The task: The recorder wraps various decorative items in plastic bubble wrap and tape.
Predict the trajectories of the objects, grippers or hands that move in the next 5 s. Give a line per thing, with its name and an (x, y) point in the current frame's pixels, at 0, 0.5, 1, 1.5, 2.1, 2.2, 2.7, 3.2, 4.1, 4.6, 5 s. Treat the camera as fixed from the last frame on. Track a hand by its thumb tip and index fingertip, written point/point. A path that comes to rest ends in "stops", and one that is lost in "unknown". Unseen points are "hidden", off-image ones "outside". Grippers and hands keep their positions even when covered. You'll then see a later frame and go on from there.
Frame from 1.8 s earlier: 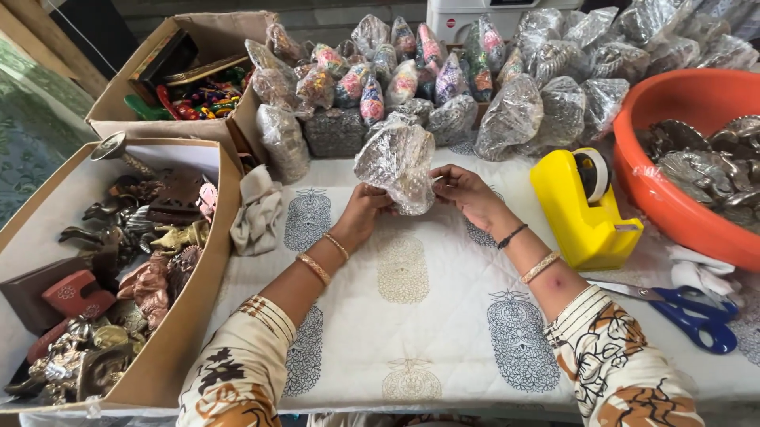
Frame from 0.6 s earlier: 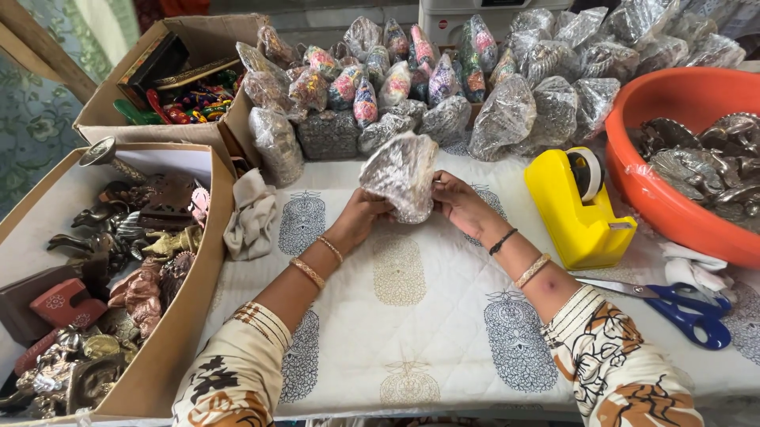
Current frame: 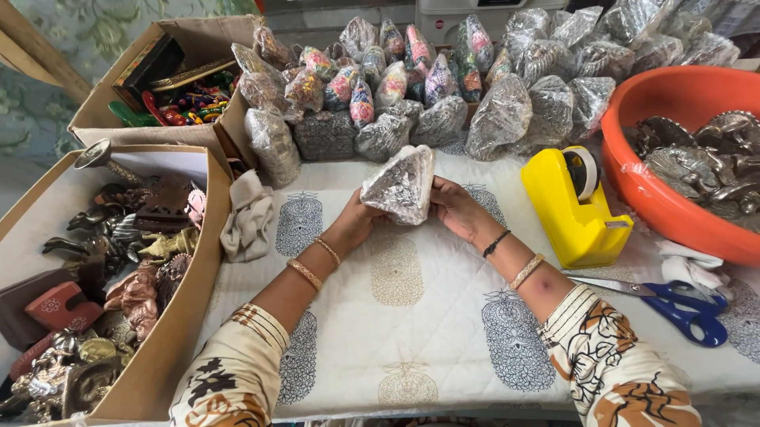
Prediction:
bubble-wrapped metal ornament: (401, 185) (407, 189) (417, 200) (418, 194) (416, 191) (415, 192) (417, 194) (413, 191) (415, 193) (418, 201) (420, 204)
left hand: (390, 203)/(390, 183) (392, 207)/(391, 184) (395, 210)/(403, 189) (396, 207)/(403, 185) (396, 206)/(404, 187) (395, 207)/(403, 187) (399, 210)/(408, 192) stops
right hand: (426, 189)/(413, 179) (423, 196)/(414, 185) (431, 194)/(426, 181) (433, 199)/(424, 180) (555, 181)/(559, 166) (608, 180)/(612, 169) (616, 209)/(620, 212) (615, 207)/(626, 207) (624, 238)/(644, 225) (621, 244)/(622, 242) (598, 258)/(606, 256)

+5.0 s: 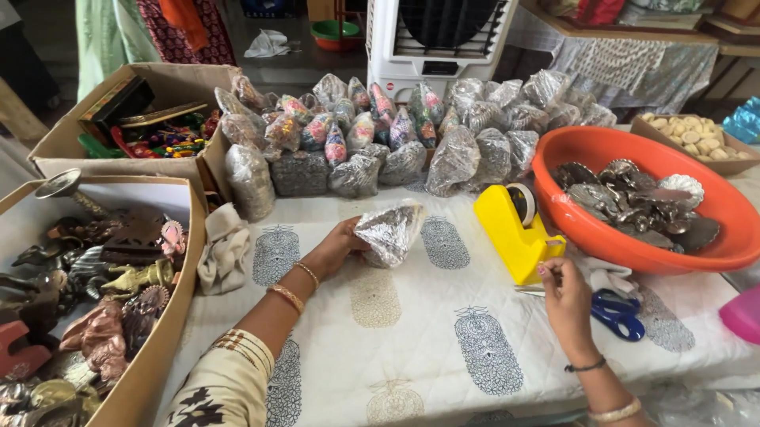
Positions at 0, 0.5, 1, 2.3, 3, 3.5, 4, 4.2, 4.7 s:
bubble-wrapped metal ornament: (388, 232) (373, 246) (362, 259) (363, 258) (380, 245) (381, 244) (390, 223) (396, 222) (400, 221)
left hand: (369, 243)/(378, 221) (372, 227)/(382, 224) (376, 240)/(385, 228) (379, 239)/(387, 228) (377, 224)/(388, 225) (381, 221)/(389, 225) (372, 238)/(375, 217) (379, 234)/(381, 207) (372, 233)/(372, 211)
right hand: (538, 267)/(544, 266) (407, 217)/(408, 220) (399, 235)/(396, 237) (396, 241)/(389, 233) (399, 238)/(396, 225) (407, 234)/(399, 219) (411, 229)/(403, 206) (420, 213)/(407, 205) (436, 208)/(415, 189)

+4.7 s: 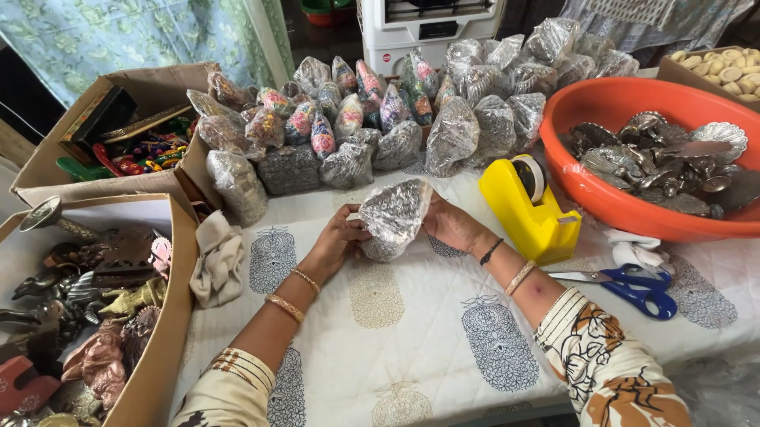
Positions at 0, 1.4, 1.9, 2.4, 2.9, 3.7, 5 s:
bubble-wrapped metal ornament: (393, 218) (386, 207) (394, 205) (392, 202) (438, 179) (457, 176) (455, 171)
left hand: (366, 233)/(364, 210) (364, 236)/(361, 229) (361, 232)/(361, 218) (363, 234)/(363, 207) (421, 188)/(422, 169) (426, 189)/(432, 187) (426, 170)/(417, 151)
right hand: (427, 203)/(405, 183) (411, 202)/(419, 180) (425, 194)/(425, 174) (421, 192)/(419, 171) (463, 174)/(463, 163) (480, 172)/(495, 154) (475, 185)/(486, 168)

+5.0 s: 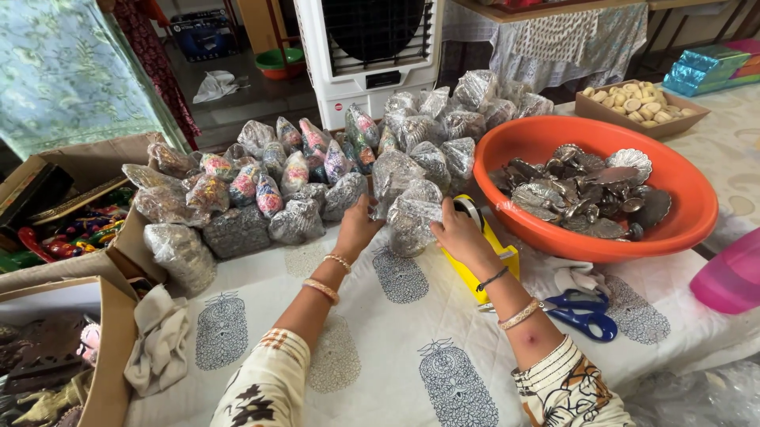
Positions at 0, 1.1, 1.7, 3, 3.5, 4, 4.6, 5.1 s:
small clear plastic scrap: hidden hidden hidden hidden hidden hidden (442, 360) (463, 381)
left hand: (385, 220)/(375, 203) (384, 282)/(375, 261) (380, 309)/(371, 272) (383, 308)/(372, 273) (380, 307)/(370, 273) (385, 314)/(379, 285) (416, 335)/(425, 332) (440, 368)/(450, 353)
right hand: (431, 233)/(439, 215) (428, 229)/(448, 195) (449, 224)/(457, 200) (610, 391)/(616, 357) (674, 375)/(684, 347) unknown

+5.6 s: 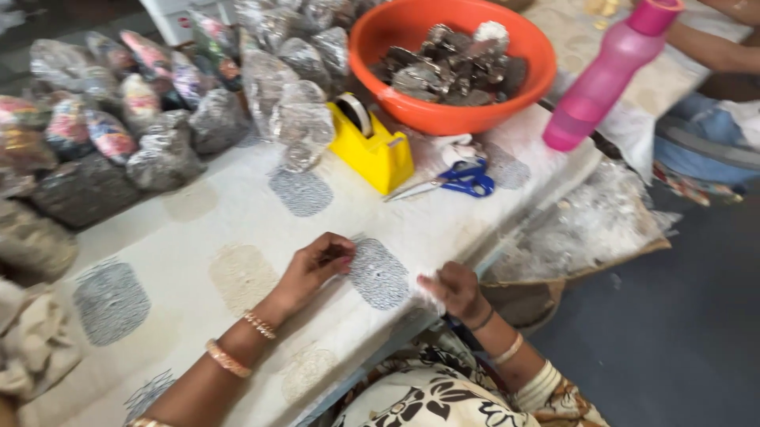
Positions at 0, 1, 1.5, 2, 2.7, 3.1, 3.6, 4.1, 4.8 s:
clear bubble wrap sheet: hidden hidden hidden hidden hidden (549, 255) (543, 250) (537, 246) (496, 230)
left hand: (347, 264)/(353, 252) (350, 269)/(357, 258) (353, 269)/(360, 257) (350, 271)/(357, 259) (351, 269)/(358, 258) (348, 267)/(357, 255) (348, 265)/(356, 254) (390, 267)/(396, 251) (455, 225)/(457, 216)
right hand: (435, 279)/(427, 274) (489, 263)/(485, 256) (495, 283)/(479, 265) (487, 291)/(486, 281) (520, 238)/(525, 229) (562, 253)/(557, 254) (546, 248)/(558, 237) (537, 234)/(544, 228) (499, 253)/(525, 217)

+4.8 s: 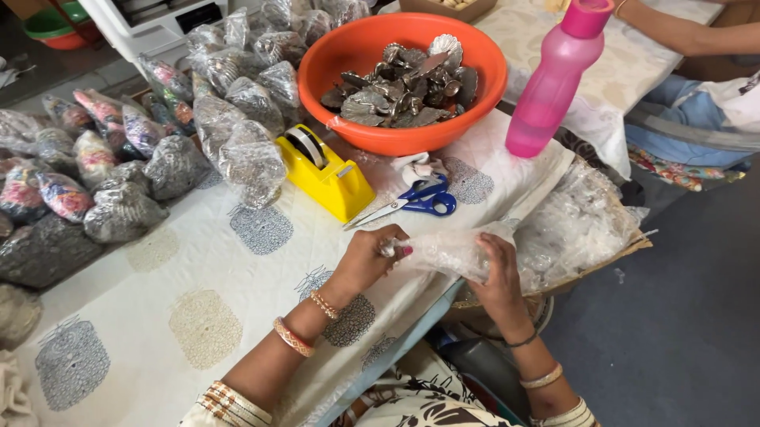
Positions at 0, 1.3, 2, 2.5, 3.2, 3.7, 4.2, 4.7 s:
clear bubble wrap sheet: (449, 253) (323, 254) (191, 285) (197, 296) (165, 284) (180, 288) (184, 288) (199, 293)
left hand: (404, 253)/(406, 244) (278, 229)/(282, 222) (145, 259)/(146, 263) (156, 270)/(113, 254) (123, 283)/(86, 275) (104, 287)/(73, 276) (117, 287)/(100, 280) (222, 309)/(205, 264)
right hand: (459, 273)/(478, 235) (393, 289)/(390, 258) (492, 286)/(493, 276) (472, 253)/(490, 252) (209, 281)/(184, 275) (213, 276)/(208, 261) (217, 260)/(213, 241) (228, 256)/(227, 237)

